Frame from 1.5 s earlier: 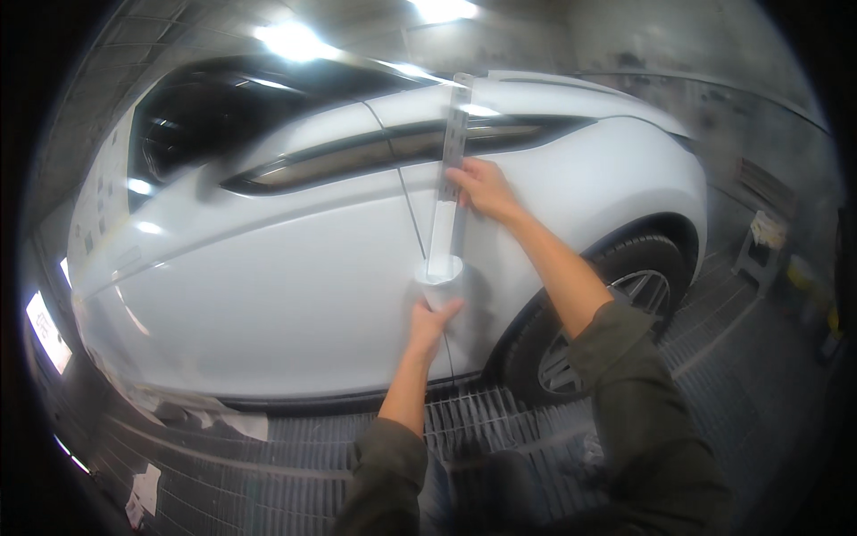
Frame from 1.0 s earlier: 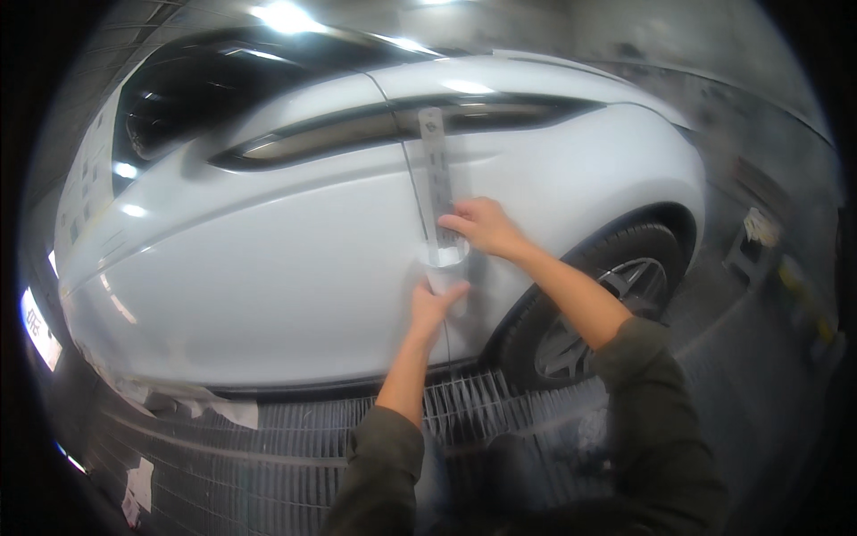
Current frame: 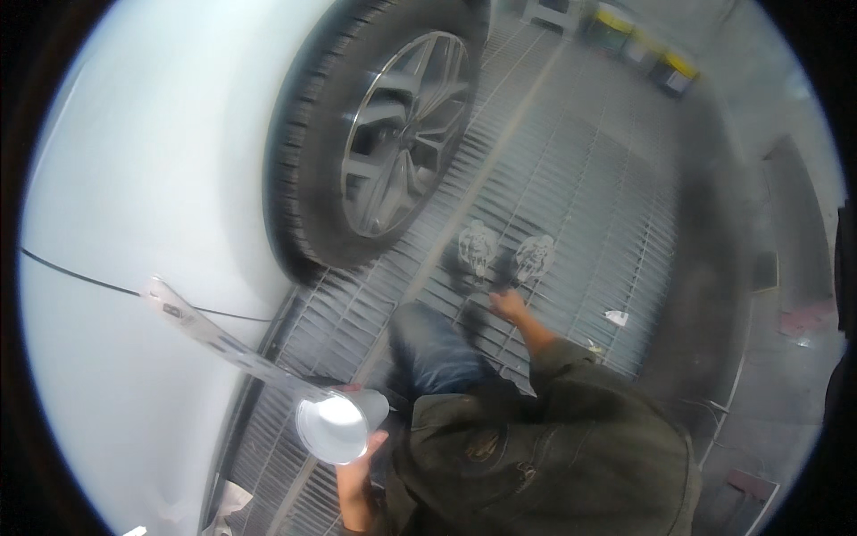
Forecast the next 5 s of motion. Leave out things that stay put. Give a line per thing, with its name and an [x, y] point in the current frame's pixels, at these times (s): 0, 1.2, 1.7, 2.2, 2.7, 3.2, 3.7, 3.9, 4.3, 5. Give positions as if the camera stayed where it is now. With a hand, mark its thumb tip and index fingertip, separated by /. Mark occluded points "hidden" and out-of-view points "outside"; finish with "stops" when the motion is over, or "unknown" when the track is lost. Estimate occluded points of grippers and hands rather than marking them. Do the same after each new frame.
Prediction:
white paint mixing cup: [337, 425] [366, 390] [395, 318] [400, 314] [399, 314] [401, 311] [383, 373] [376, 400] [382, 378] [391, 354]
metal paint mixing ruler: [234, 351] [284, 323] [333, 209] [336, 192] [333, 195] [330, 191] [311, 293] [298, 333] [326, 308] [309, 274]
tint can with pouring lid: [473, 255] [469, 261] [426, 282] [344, 345] [347, 335] [368, 304] [484, 256] [469, 252] [478, 254] [448, 295]
left hand: [388, 433]/[345, 393] [408, 400]/[367, 362] [425, 336]/[367, 306] [429, 338]/[368, 302] [432, 339]/[369, 299] [436, 335]/[371, 297] [418, 383]/[367, 350] [413, 404]/[377, 381] [417, 392]/[370, 361] [420, 372]/[376, 328]
right hand: [488, 294]/[493, 304] [469, 224]/[477, 242] [482, 303]/[528, 173] [385, 332]/[444, 195] [384, 351]/[449, 185] [392, 320]/[462, 157] [496, 199]/[498, 213] [483, 237]/[489, 239] [486, 252]/[492, 244] [333, 337]/[338, 310]

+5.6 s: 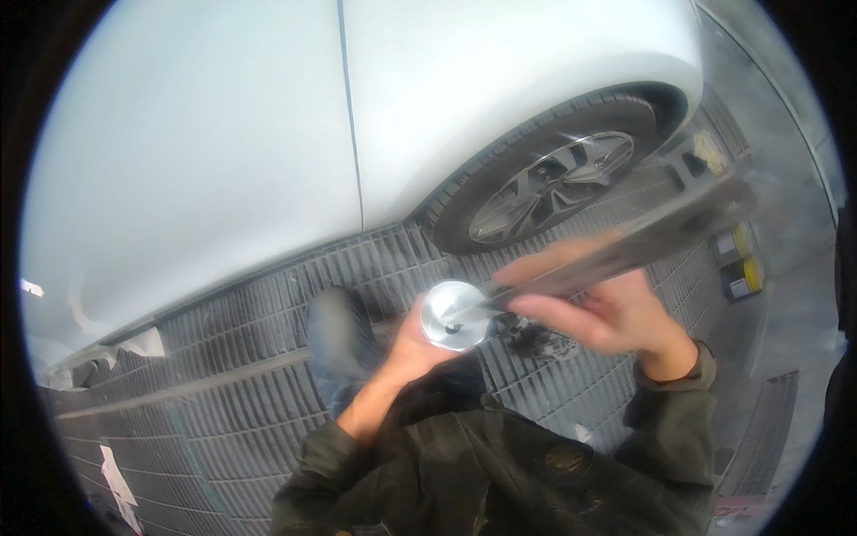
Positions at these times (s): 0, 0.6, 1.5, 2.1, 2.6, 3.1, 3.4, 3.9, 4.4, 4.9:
white paint mixing cup: [454, 316] [445, 308] [440, 300] [426, 259] [394, 134] [378, 93] [370, 95] [367, 106] [367, 105] [354, 104]
metal paint mixing ruler: [589, 264] [540, 281] [535, 244] [515, 181] outside outside outside outside outside outside
left hand: [475, 346]/[453, 294] [466, 331]/[436, 283] [457, 320]/[423, 275] [451, 284]/[404, 239] [429, 171]/[380, 133] [422, 124]/[379, 95] [415, 128]/[376, 97] [412, 140]/[375, 102] [412, 140]/[373, 102] [404, 141]/[372, 101]
right hand: [521, 310]/[509, 281] [479, 313]/[460, 293] [466, 289]/[449, 262] [467, 217]/[468, 199] [457, 7]/[464, 21] outside outside outside stops

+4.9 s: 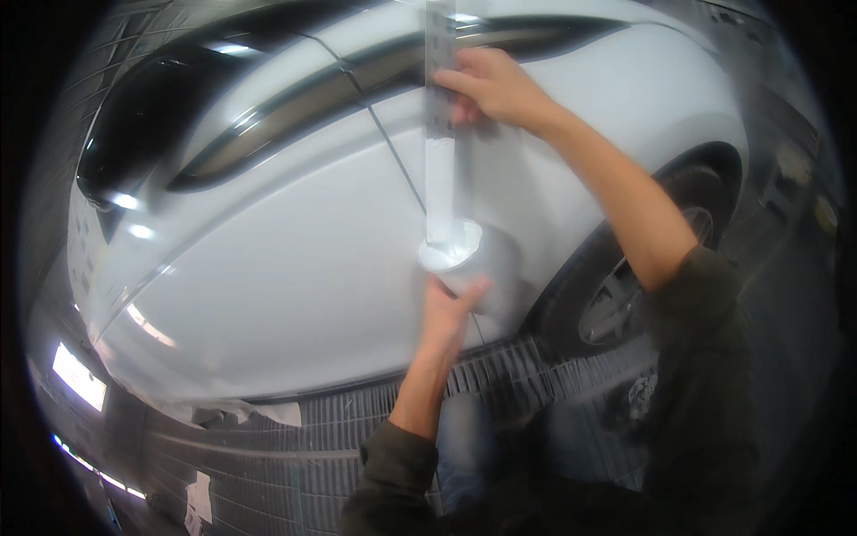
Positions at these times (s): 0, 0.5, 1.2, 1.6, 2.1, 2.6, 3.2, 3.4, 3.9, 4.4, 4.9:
white paint mixing cup: [451, 257] [483, 343] [518, 386] [520, 385] [525, 386] [548, 424] [537, 389] [532, 389] [537, 388] [547, 404] [537, 380]
metal paint mixing ruler: [439, 121] [476, 293] [540, 378] [544, 364] [558, 375] [551, 373] [565, 355] [561, 369] [565, 343] [563, 367] [576, 359]
left hand: [485, 280]/[466, 251] [506, 359]/[487, 329] [536, 397]/[512, 370] [536, 398]/[512, 372] [538, 398]/[514, 371] [532, 450]/[558, 407] [550, 409]/[526, 373] [550, 404]/[522, 372] [551, 402]/[521, 372] [539, 430]/[543, 385] [548, 399]/[524, 365]
right hand: [439, 79]/[448, 91] [483, 313]/[474, 307] [520, 384]/[514, 378] [521, 378]/[514, 371] [533, 378]/[525, 370] [533, 395]/[524, 391] [534, 384]/[526, 374] [533, 381]/[525, 371] [531, 379]/[525, 370] [536, 393]/[527, 388] [555, 373]/[549, 358]

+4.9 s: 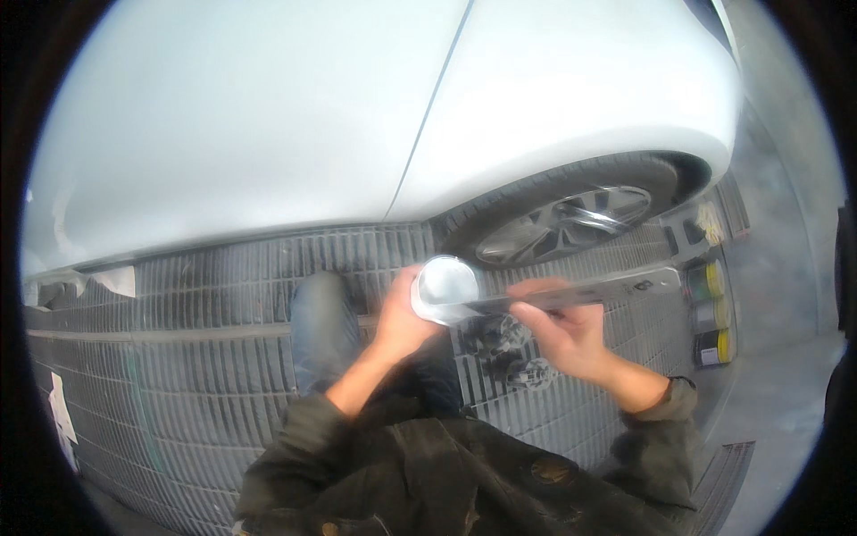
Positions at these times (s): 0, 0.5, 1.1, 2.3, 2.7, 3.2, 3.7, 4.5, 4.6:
white paint mixing cup: [445, 291] [441, 293] [453, 197] [462, 82] [462, 81] [459, 88] [464, 97] [436, 70] [436, 69]
metal paint mixing ruler: [556, 296] [542, 294] [564, 95] outside outside outside outside outside outside
left hand: [454, 319]/[431, 268] [454, 320]/[430, 269] [474, 238]/[436, 183] [500, 127]/[462, 89] [503, 129]/[465, 89] [503, 136]/[468, 96] [507, 146]/[473, 105] [471, 112]/[449, 85] [471, 113]/[448, 86]
right hand: [522, 304]/[516, 283] [504, 299]/[493, 279] [540, 123]/[532, 129] outside outside outside outside outside outside

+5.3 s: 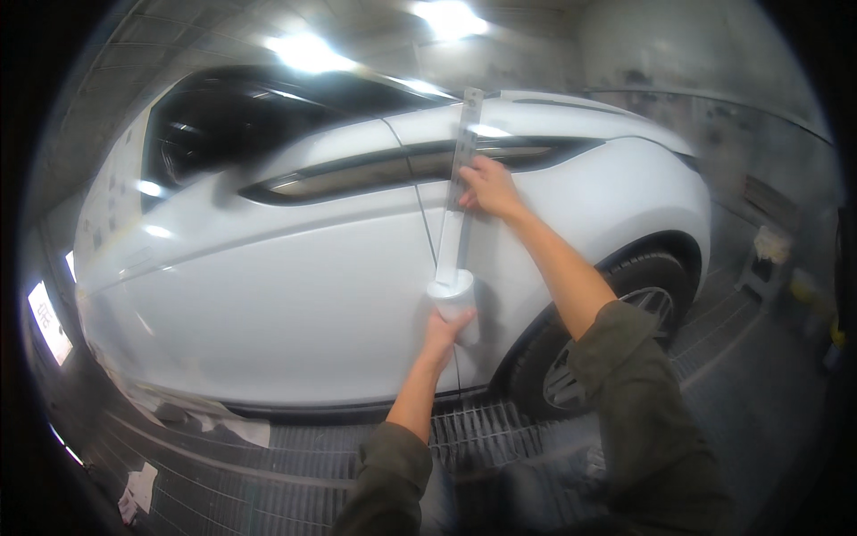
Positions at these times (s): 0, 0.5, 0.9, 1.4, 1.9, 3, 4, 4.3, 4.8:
white paint mixing cup: [451, 295] [456, 294] [456, 294] [464, 296] [458, 295] [458, 302] [502, 419] [488, 409] [323, 405]
metal paint mixing ruler: [459, 185] [463, 219] [460, 214] [454, 227] [469, 197] [464, 218] [569, 313] [624, 102] outside
left hand: [473, 311]/[464, 298] [478, 309]/[464, 295] [476, 309]/[463, 296] [485, 310]/[468, 295] [479, 311]/[466, 297] [483, 317]/[469, 303] [523, 440]/[494, 398] [530, 447]/[460, 368] [362, 447]/[310, 369]
right hand: [459, 170]/[462, 173] [450, 228]/[451, 216] [458, 229]/[467, 235] [461, 244]/[470, 245] [473, 179]/[475, 192] [473, 174]/[472, 188] [529, 337]/[494, 330] [537, 158]/[454, 144] [167, 77]/[137, 109]

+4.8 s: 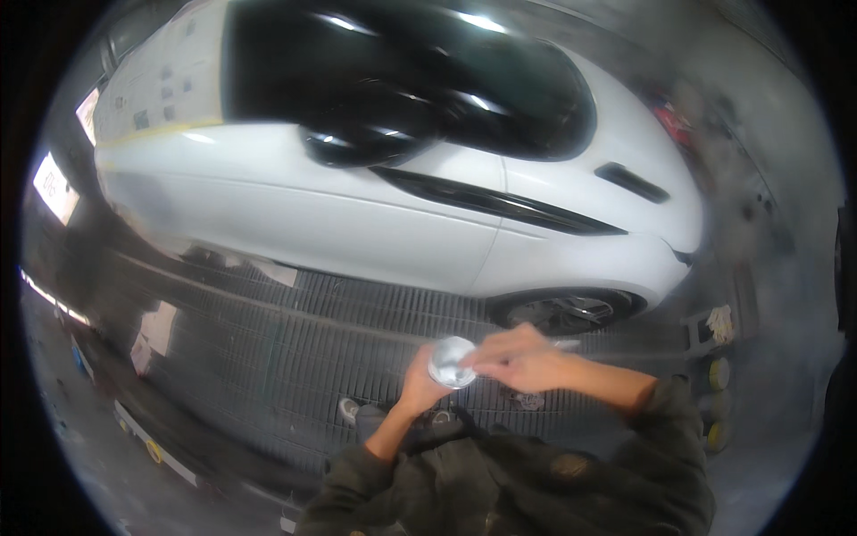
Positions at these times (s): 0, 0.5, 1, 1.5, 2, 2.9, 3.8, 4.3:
white paint mixing cup: [453, 362] [325, 365] [233, 297] [203, 247] [211, 222] [214, 185] [213, 182] [214, 177]
metal paint mixing ruler: [516, 352] [296, 322] [206, 251] [194, 212] [220, 166] [209, 146] [209, 125] [208, 120]
left hand: [466, 379]/[445, 344] [319, 398]/[329, 344] [241, 316]/[228, 291] [207, 259]/[204, 237] [207, 234]/[214, 214] [208, 195]/[220, 183] stops
right hand: [481, 368]/[467, 364] [285, 344]/[269, 349] [199, 283]/[195, 278] [184, 226]/[188, 224] [208, 185]/[212, 184] [205, 151]/[211, 154] [208, 116]/[212, 121] [207, 114]/[211, 120]

